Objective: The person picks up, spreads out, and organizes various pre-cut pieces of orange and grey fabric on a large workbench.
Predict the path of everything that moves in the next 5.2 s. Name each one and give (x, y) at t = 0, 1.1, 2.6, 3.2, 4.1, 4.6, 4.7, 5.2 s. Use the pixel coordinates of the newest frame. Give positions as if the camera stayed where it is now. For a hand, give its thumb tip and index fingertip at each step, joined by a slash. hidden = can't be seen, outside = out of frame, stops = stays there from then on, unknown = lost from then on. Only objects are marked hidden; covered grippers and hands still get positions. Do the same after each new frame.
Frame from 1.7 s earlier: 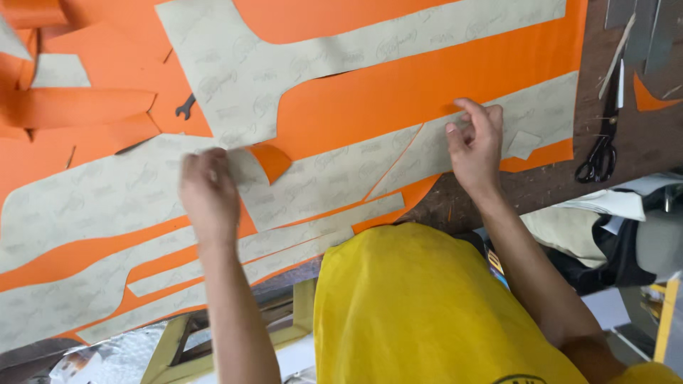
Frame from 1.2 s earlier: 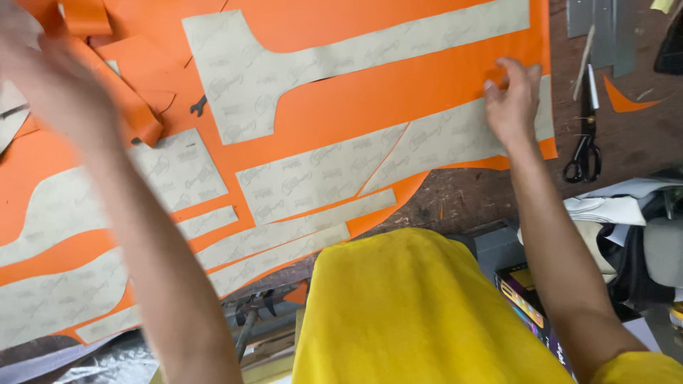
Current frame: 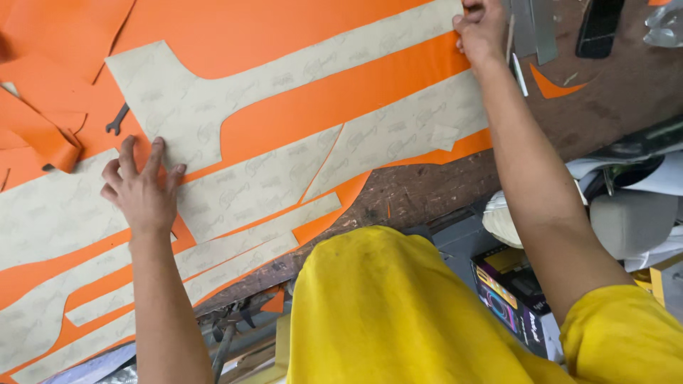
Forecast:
broad pointed orange fabric piece: (75, 32) (75, 32) (75, 32) (75, 32) outside outside outside outside
left hand: (183, 170)/(162, 145) (193, 154)/(159, 115) (79, 144)/(2, 119) outside (47, 34)/outside outside outside outside
right hand: (458, 16)/(466, 4) (441, 18)/outside (405, 41)/(406, 24) (359, 93)/(359, 75) unknown

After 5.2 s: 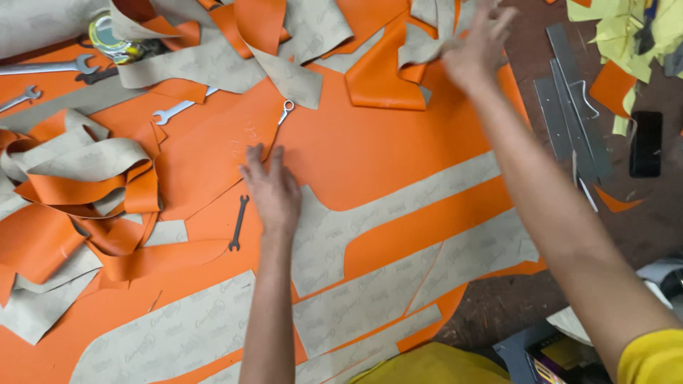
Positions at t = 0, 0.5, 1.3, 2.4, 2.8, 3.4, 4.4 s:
long tapered grey fabric strip: (280, 69) (284, 87) (445, 154) (433, 148) (452, 153) (339, 125) (55, 326)
left hand: (285, 172)/(278, 148) (343, 222)/(324, 203) (335, 180)/(295, 160) (341, 209)/(320, 194) (355, 192)/(348, 171) (296, 110)/(278, 93) (127, 247)/(110, 236)
right hand: (459, 47)/outside (300, 146)/(303, 138) (543, 117)/(547, 95) (516, 111)/(525, 98) (513, 103)/(517, 94) outside (426, 220)/(419, 212)

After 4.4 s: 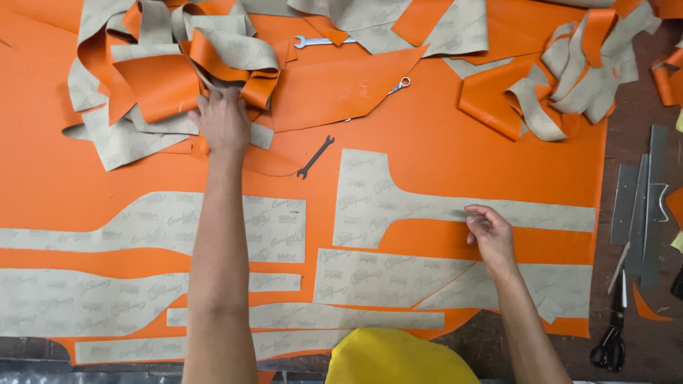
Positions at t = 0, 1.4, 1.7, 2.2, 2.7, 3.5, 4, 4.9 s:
curved orange fabric piece: (160, 85) (169, 96) (320, 30) (348, 21) (348, 21) (348, 21) (348, 21) hidden
curved orange strip with grey backing: hidden hidden (156, 73) (156, 73) (221, 64) (266, 80) stops
long wide grey and orange fabric panel: hidden hidden hidden hidden hidden (250, 23) (412, 152) (524, 259)
left hand: (241, 106)/(236, 91) (184, 123)/(156, 114) (318, 26)/(313, 21) (203, 81)/(146, 61) (282, 20)/(268, 8) outside (367, 144)/(380, 113) (402, 259)/(403, 214)
right hand: (469, 220)/(466, 212) (462, 241)/(457, 235) (464, 224)/(460, 218) (474, 243)/(470, 236) (462, 240)/(458, 234) (467, 242)/(463, 238) (438, 235)/(464, 170) (666, 285)/(670, 281)

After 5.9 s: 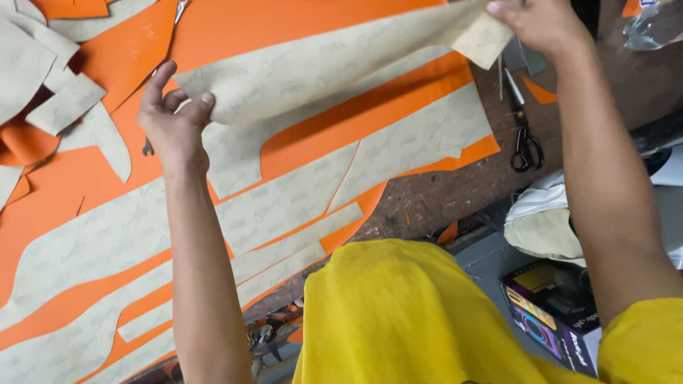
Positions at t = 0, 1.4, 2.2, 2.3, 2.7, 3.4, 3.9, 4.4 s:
T-shaped grey fabric piece: (261, 130) (261, 130) (261, 130) (261, 130) (261, 130) (261, 130) (261, 130) (278, 125)
long wide grey and orange fabric panel: (336, 62) (335, 32) (338, 29) (331, 39) (335, 38) (338, 35) (342, 39) (346, 33)
left hand: (210, 102)/(173, 67) (255, 74)/(237, 55) (269, 79)/(249, 54) (250, 92)/(219, 74) (243, 97)/(207, 82) (265, 74)/(252, 59) (282, 81)/(266, 64) (273, 115)/(239, 94)
right hand: (491, 8)/outside outside outside outside outside outside outside (451, 23)/outside

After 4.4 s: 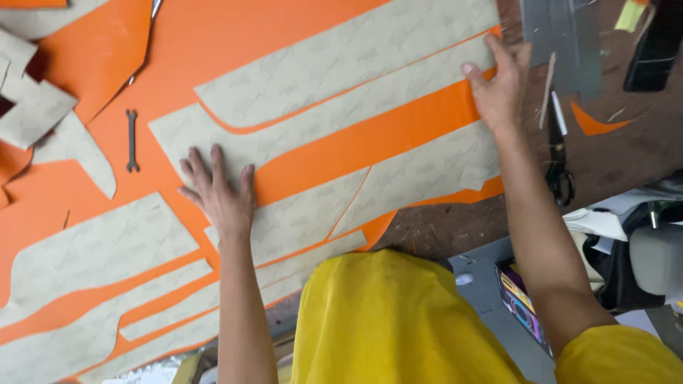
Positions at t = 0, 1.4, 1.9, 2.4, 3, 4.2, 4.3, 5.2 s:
left hand: (251, 168)/(215, 147) (254, 171)/(219, 150) (252, 170)/(218, 149) (224, 178)/(193, 157) (224, 181)/(193, 160) (253, 157)/(224, 129) (253, 157)/(224, 129) (228, 161)/(194, 142)
right hand: (465, 67)/(491, 34) (485, 63)/(495, 47) (485, 65)/(494, 47) (476, 69)/(487, 49) (478, 70)/(486, 55) (478, 57)/(500, 29) (481, 57)/(503, 30) (479, 59)/(494, 30)

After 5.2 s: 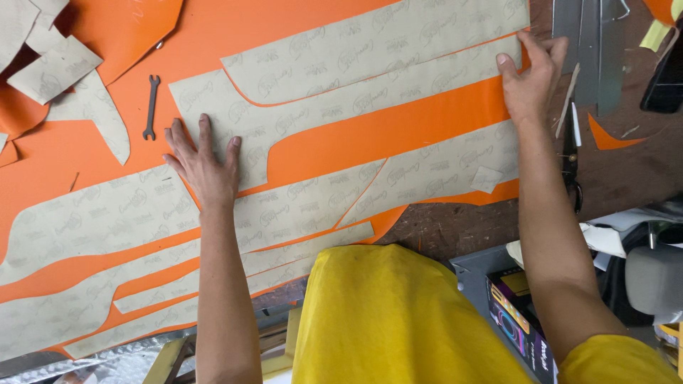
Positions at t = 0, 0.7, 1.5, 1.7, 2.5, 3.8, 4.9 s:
curved orange strip with grey backing: (13, 27) (13, 27) (13, 27) (13, 27) (13, 27) outside (245, 180)
left hand: (239, 141)/(206, 117) (244, 159)/(209, 128) (240, 178)/(208, 149) (252, 181)/(224, 154) (279, 273)/(278, 264) outside outside
right hand: (501, 64)/(519, 36) (485, 79)/(509, 49) (490, 82)/(512, 53) (492, 78)/(516, 50) (382, 182)/(380, 175) (236, 234)/(234, 214) (264, 276)/(266, 253)

